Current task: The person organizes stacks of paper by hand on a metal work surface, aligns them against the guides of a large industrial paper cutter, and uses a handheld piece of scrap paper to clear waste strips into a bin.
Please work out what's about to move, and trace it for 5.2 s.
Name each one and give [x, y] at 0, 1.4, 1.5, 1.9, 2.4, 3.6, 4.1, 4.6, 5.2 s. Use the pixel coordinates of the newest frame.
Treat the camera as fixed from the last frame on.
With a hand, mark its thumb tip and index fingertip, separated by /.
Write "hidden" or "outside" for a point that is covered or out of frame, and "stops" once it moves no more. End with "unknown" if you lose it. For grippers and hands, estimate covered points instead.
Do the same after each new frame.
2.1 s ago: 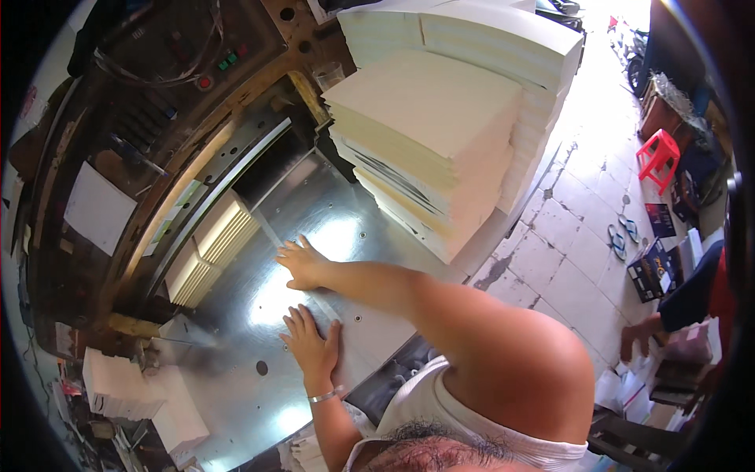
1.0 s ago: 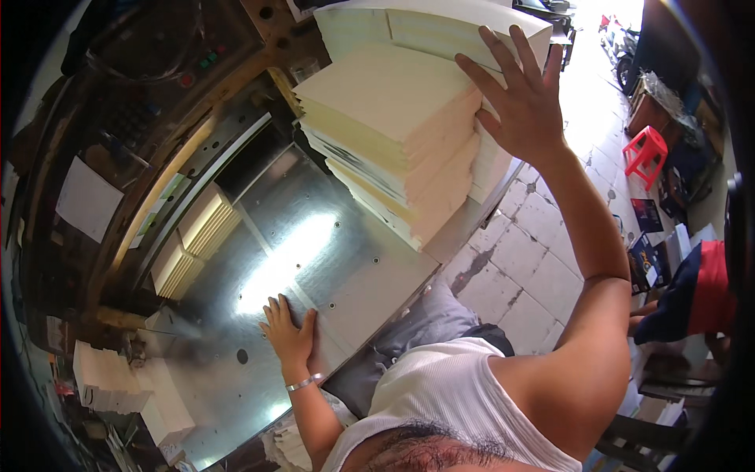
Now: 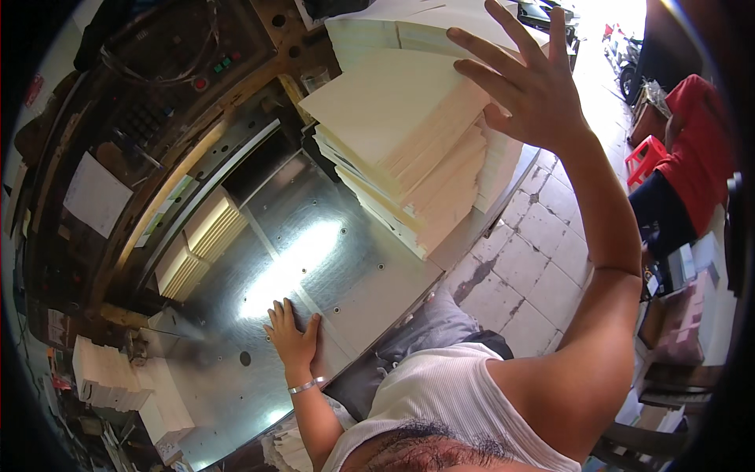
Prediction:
stack of cream paper booklets: [395, 116] [407, 149] [405, 151] [413, 150] [272, 185] [323, 294] [318, 308] [319, 308] [317, 302]
right hand: [489, 102]/[474, 73] [504, 141]/[500, 114] [504, 170]/[504, 140] [482, 186]/[502, 140] [380, 185]/[359, 110] [366, 270]/[368, 270] [354, 288]/[358, 280] [356, 291]/[359, 281] [353, 285]/[356, 276]

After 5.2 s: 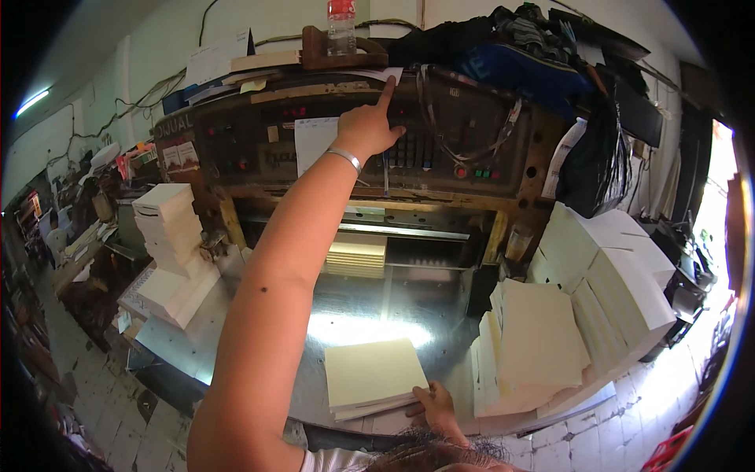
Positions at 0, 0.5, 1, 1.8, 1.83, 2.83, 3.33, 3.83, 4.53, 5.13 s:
stack of cream paper booklets: [375, 376] [374, 379] [368, 386] [364, 411] [364, 411] [366, 398] [354, 395] [361, 403] [385, 395] [355, 414]
left hand: [400, 132]/[390, 79] [390, 213]/[371, 156] [293, 415]/[305, 424] [319, 428]/[331, 435] [319, 428]/[330, 435] [194, 416]/[208, 412] [290, 400]/[310, 396] [294, 425]/[294, 436] [334, 435]/[315, 403] [303, 381]/[295, 364]
right hand: [414, 391]/[419, 387] [428, 385]/[419, 387] [418, 394]/[414, 392] [407, 405]/[406, 403] [407, 405]/[406, 401] [412, 398]/[415, 388] [429, 385]/[413, 380] [403, 381]/[408, 360] [423, 410]/[439, 382] [393, 461]/[391, 432]

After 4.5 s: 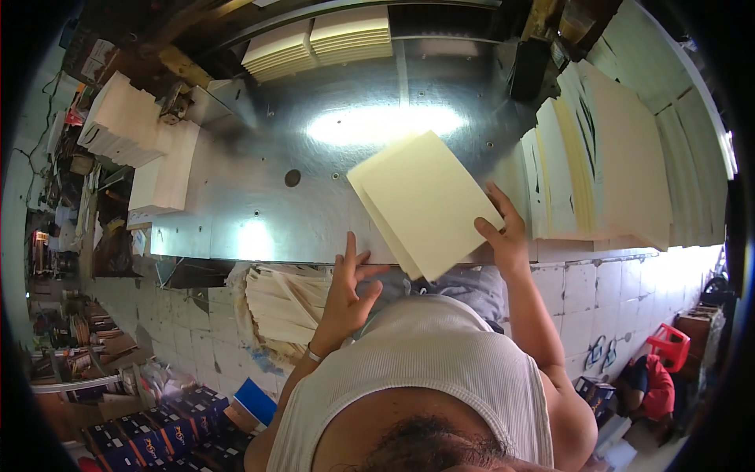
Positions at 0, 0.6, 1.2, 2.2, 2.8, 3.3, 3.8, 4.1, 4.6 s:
stack of cream paper booklets: [425, 204] [392, 236] [377, 240] [428, 194] [419, 214] [417, 200] [432, 206] [435, 217] [415, 234]
left hand: [373, 272]/[342, 232] [320, 209]/[308, 186] [271, 232]/[287, 201] [386, 216]/[356, 165] [383, 236]/[365, 204] [390, 226]/[377, 191] [392, 244]/[380, 211] [392, 249]/[380, 218] [389, 257]/[383, 236]
right hand: [474, 224]/[488, 184] [442, 289]/[439, 258] [422, 262]/[429, 227] [454, 214]/[474, 174] [459, 232]/[468, 212] [455, 222]/[469, 187] [457, 247]/[469, 214] [456, 256]/[464, 229] [457, 261]/[465, 225]

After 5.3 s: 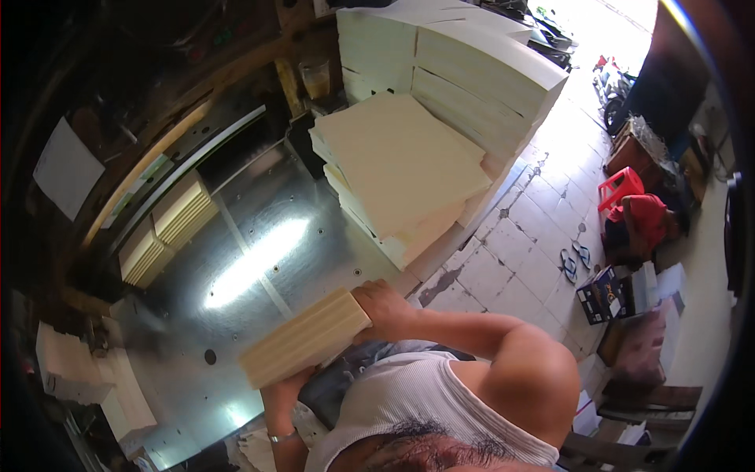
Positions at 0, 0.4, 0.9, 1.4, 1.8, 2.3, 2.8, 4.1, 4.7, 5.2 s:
stack of cream paper booklets: [307, 339] [305, 342] [306, 338] [307, 337] [293, 345] [292, 347] [290, 350] [306, 344] [299, 346] [298, 345]
right hand: [359, 341]/[347, 298] [359, 342]/[348, 296] [359, 341]/[349, 296] [361, 339]/[350, 297] [338, 342]/[302, 313] [324, 355]/[287, 331] [322, 360]/[290, 333] [334, 347]/[303, 326] [327, 350]/[297, 323] [327, 351]/[295, 325]

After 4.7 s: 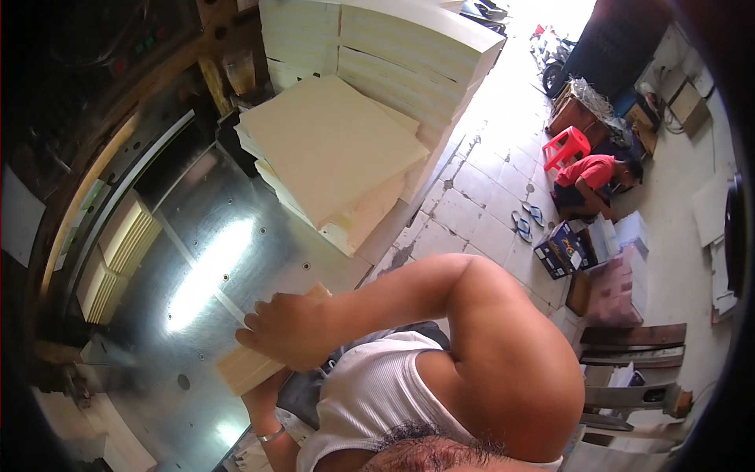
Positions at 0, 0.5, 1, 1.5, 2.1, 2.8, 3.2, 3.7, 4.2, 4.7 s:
stack of cream paper booklets: [262, 354] [261, 353] [259, 354] [275, 344] [274, 315] [262, 304] [262, 312] [263, 315] [265, 318] [264, 308]
right hand: [291, 352]/[255, 331] [291, 353]/[253, 333] [291, 351]/[251, 332] [307, 339]/[273, 322] [309, 287]/[279, 275] [284, 282]/[273, 272] [272, 288]/[268, 284] [272, 295]/[268, 283] [282, 293]/[277, 284] [296, 295]/[275, 255]

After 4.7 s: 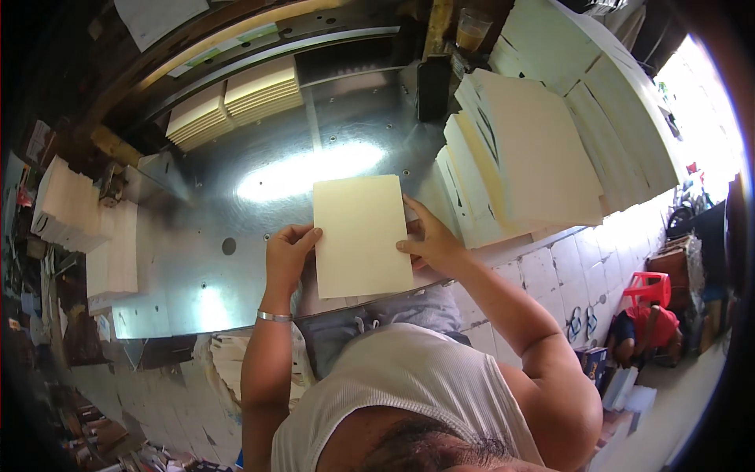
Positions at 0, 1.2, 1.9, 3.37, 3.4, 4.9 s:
stack of cream paper booklets: [362, 237] [359, 73] [340, 69] stops
left hand: [318, 231]/[317, 228] [284, 156]/[283, 146] [267, 168]/[272, 158] [239, 114]/[261, 102] [238, 111]/[259, 100] [270, 80]/[268, 93]
right hand: [400, 248]/[405, 201] [361, 87]/[397, 82] [332, 72]/[370, 70] [314, 75]/[351, 70] [315, 76]/[351, 70] [330, 75]/[355, 66]

